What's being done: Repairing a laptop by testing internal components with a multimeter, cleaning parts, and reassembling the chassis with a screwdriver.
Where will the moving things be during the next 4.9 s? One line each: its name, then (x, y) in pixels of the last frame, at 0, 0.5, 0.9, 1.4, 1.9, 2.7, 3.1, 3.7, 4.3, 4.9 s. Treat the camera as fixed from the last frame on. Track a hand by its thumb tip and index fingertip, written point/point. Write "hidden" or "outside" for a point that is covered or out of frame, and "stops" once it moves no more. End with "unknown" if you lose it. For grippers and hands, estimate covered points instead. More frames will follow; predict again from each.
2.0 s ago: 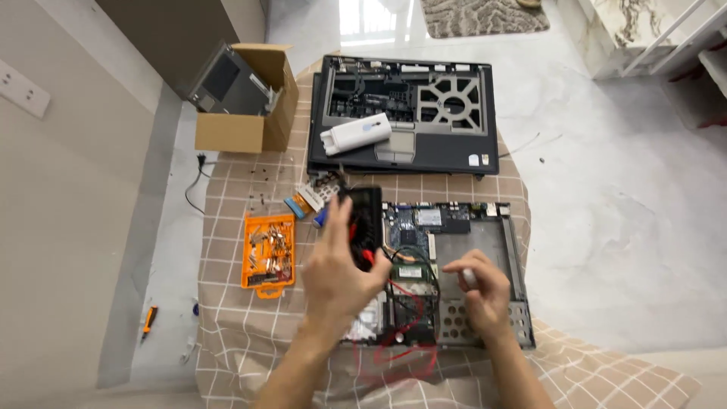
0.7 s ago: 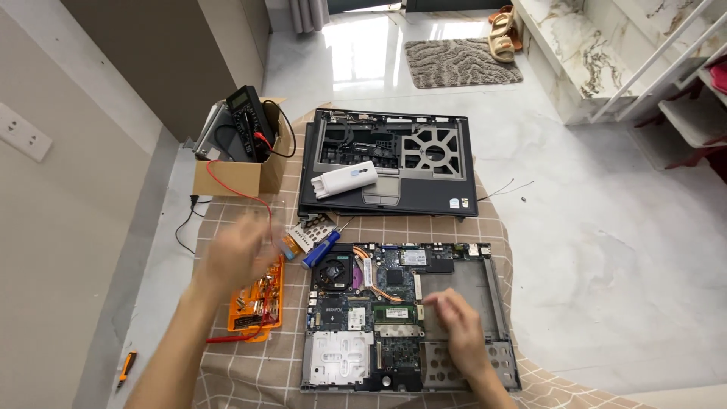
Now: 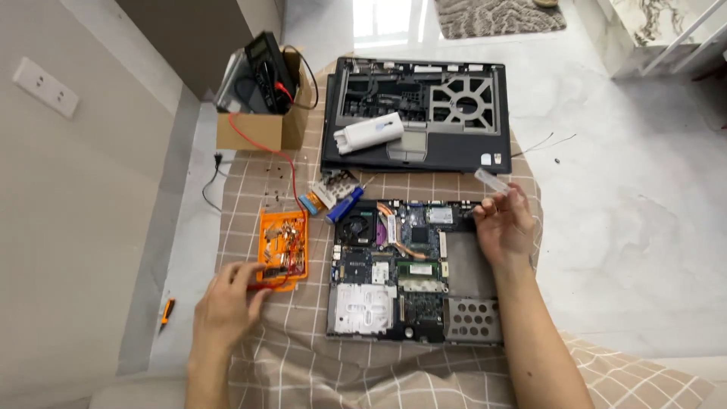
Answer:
red test probe with cable: (261, 287) (247, 268) (238, 59) (267, 99) stops
small clear spray bottle: (493, 182) (495, 175) (481, 190) (484, 213) (477, 188) (482, 213) (490, 234) (550, 310) (548, 330) (525, 255)
blue-handled screwdriver: (346, 203) (346, 203) (346, 203) (355, 201) (355, 211) (358, 245) (373, 248) stops
left hand: (272, 295)/(262, 268) (244, 278)/(252, 265) (236, 68)/(230, 59) (351, 209)/(352, 198) (354, 220)/(351, 206) (363, 256)/(351, 249) (373, 258)/(372, 254) (370, 261)/(373, 249) (368, 260)/(372, 250) (373, 259)/(375, 255)
right hand: (512, 190)/(511, 187) (503, 197)/(511, 193) (502, 196)/(502, 190) (500, 195)/(490, 191) (493, 204)/(492, 190) (491, 203)/(485, 195) (506, 222)/(489, 211) (550, 342)/(562, 287) (548, 339)/(501, 290) (519, 262)/(515, 242)

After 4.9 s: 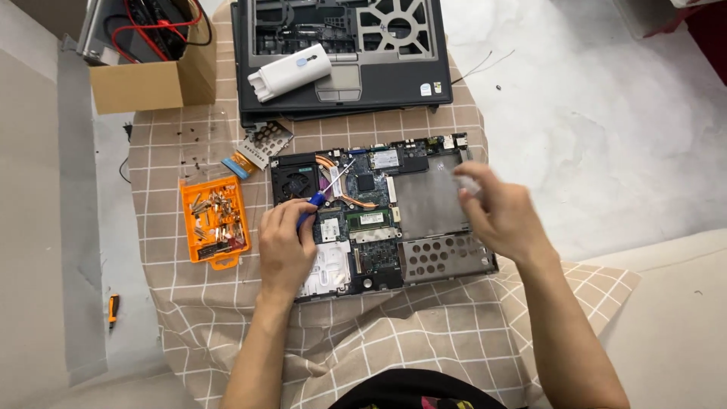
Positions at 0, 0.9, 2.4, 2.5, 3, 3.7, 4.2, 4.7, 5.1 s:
small clear spray bottle: (468, 185) (468, 190) hidden hidden (540, 142) (470, 109) (442, 126) (542, 87) (470, 111)
blue-handled screwdriver: (314, 204) (317, 204) (320, 206) (320, 207) (319, 209) (298, 194) stops
white cleaning brush: (291, 73) (291, 73) (291, 73) (291, 73) (291, 73) (304, 58) (383, 134) (359, 149) (454, 181)
left hand: (314, 217)/(315, 213) (313, 216)/(317, 212) (315, 217)/(317, 214) (314, 217)/(316, 213) (314, 218)/(316, 214) (308, 86)/(293, 44) (390, 150)/(355, 130) (383, 183)/(344, 131) (434, 200)/(467, 169)
right hand: (463, 194)/(457, 174) (467, 190)/(456, 178) (489, 190)/(477, 176) (478, 188)/(464, 180) (560, 132)/(539, 117) (478, 95)/(463, 112) (386, 137)/(435, 117) (521, 74)/(508, 85) (454, 113)/(461, 116)

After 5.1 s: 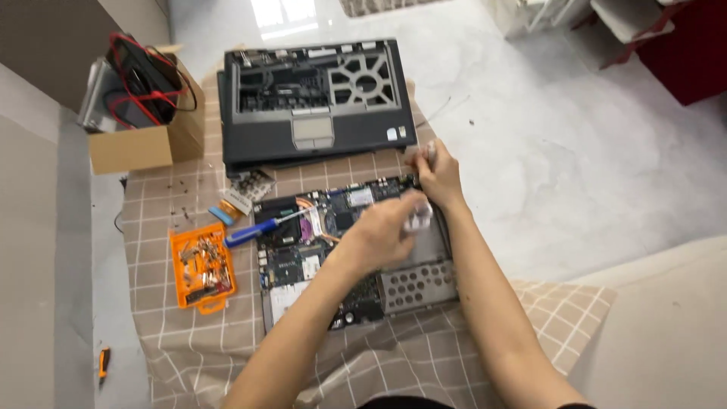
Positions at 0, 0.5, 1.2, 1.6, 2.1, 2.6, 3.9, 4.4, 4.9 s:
small clear spray bottle: (431, 152) (432, 150) (441, 154) (443, 152) (443, 152) (439, 152) (424, 153) (417, 160) (413, 164)
white cleaning brush: (417, 216) (408, 214) (408, 196) (398, 200) (387, 169) (399, 169) (344, 179) (358, 192) (357, 213)
left hand: (400, 234)/(425, 205) (403, 243)/(428, 211) (407, 217)/(427, 179) (404, 226)/(417, 190) (389, 190)/(401, 159) (397, 191)/(410, 155) (344, 195)/(358, 160) (364, 212)/(368, 172) (366, 232)/(369, 202)
right hand: (417, 155)/(423, 157) (417, 151)/(424, 157) (425, 149)/(430, 158) (430, 149)/(436, 156) (429, 149)/(433, 156) (426, 148)/(430, 158) (396, 168)/(419, 162) (393, 170)/(414, 167) (395, 168)/(415, 173)

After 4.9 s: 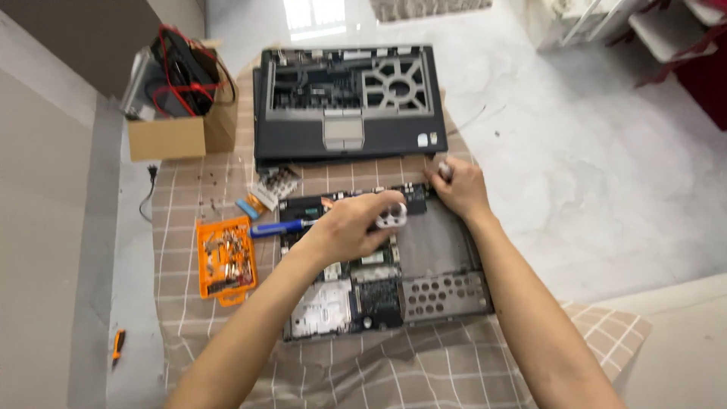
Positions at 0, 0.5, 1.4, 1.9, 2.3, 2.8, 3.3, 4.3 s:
white cleaning brush: (390, 217) (429, 244) (440, 272) (436, 305) (377, 277) (296, 280) (305, 275) (353, 190)
left hand: (397, 237)/(402, 206) (430, 262)/(445, 225) (439, 293)/(456, 257) (429, 322)/(457, 291) (375, 294)/(391, 260) (300, 297)/(314, 259) (302, 295)/(315, 258) (363, 207)/(355, 175)

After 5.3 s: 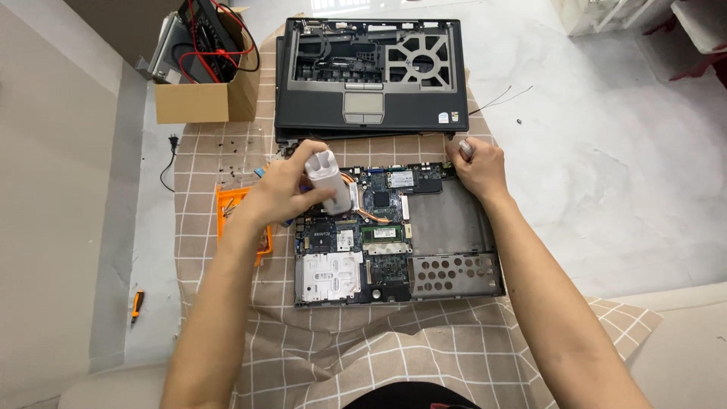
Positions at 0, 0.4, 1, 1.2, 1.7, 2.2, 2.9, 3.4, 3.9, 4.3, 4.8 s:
white cleaning brush: (328, 182) (342, 189) (341, 214) (303, 217) (337, 244) (311, 288) (286, 219) (298, 246) (364, 170) (376, 191) (415, 160)
left hand: (331, 192)/(325, 153) (347, 202)/(343, 172) (343, 232)/(342, 197) (308, 235)/(317, 202) (342, 263)/(349, 225) (312, 301)/(322, 271) (294, 235)/(288, 202) (302, 259)/(311, 229) (375, 187)/(367, 158) (380, 212)/(393, 170) (419, 179)/(432, 137)

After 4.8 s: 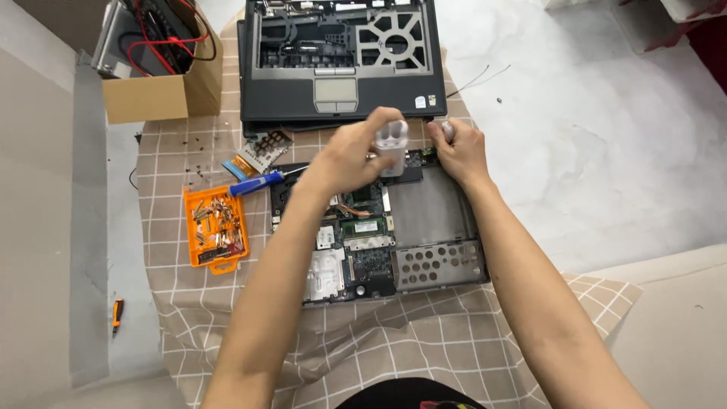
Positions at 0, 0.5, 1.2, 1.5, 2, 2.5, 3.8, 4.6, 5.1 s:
small clear spray bottle: (446, 131) (457, 125) (455, 127) (455, 127) (454, 129) (460, 124) (466, 122) (471, 124) (444, 152)
white cleaning brush: (391, 148) (441, 212) (428, 190) (419, 180) (419, 194) (428, 198) (440, 180) (476, 211) (324, 182)
left hand: (396, 168)/(406, 123) (436, 232)/(459, 199) (431, 213)/(435, 176) (418, 200)/(432, 168) (415, 212)/(430, 175) (424, 218)/(443, 177) (449, 192)/(436, 154) (460, 225)/(478, 195) (338, 196)/(291, 148)
right hand: (433, 124)/(447, 142) (443, 112)/(440, 138) (441, 113)/(440, 139) (439, 114)/(438, 140) (439, 114)/(438, 140) (445, 112)/(441, 138) (456, 108)/(444, 133) (458, 105)/(445, 134) (423, 197)/(452, 152)

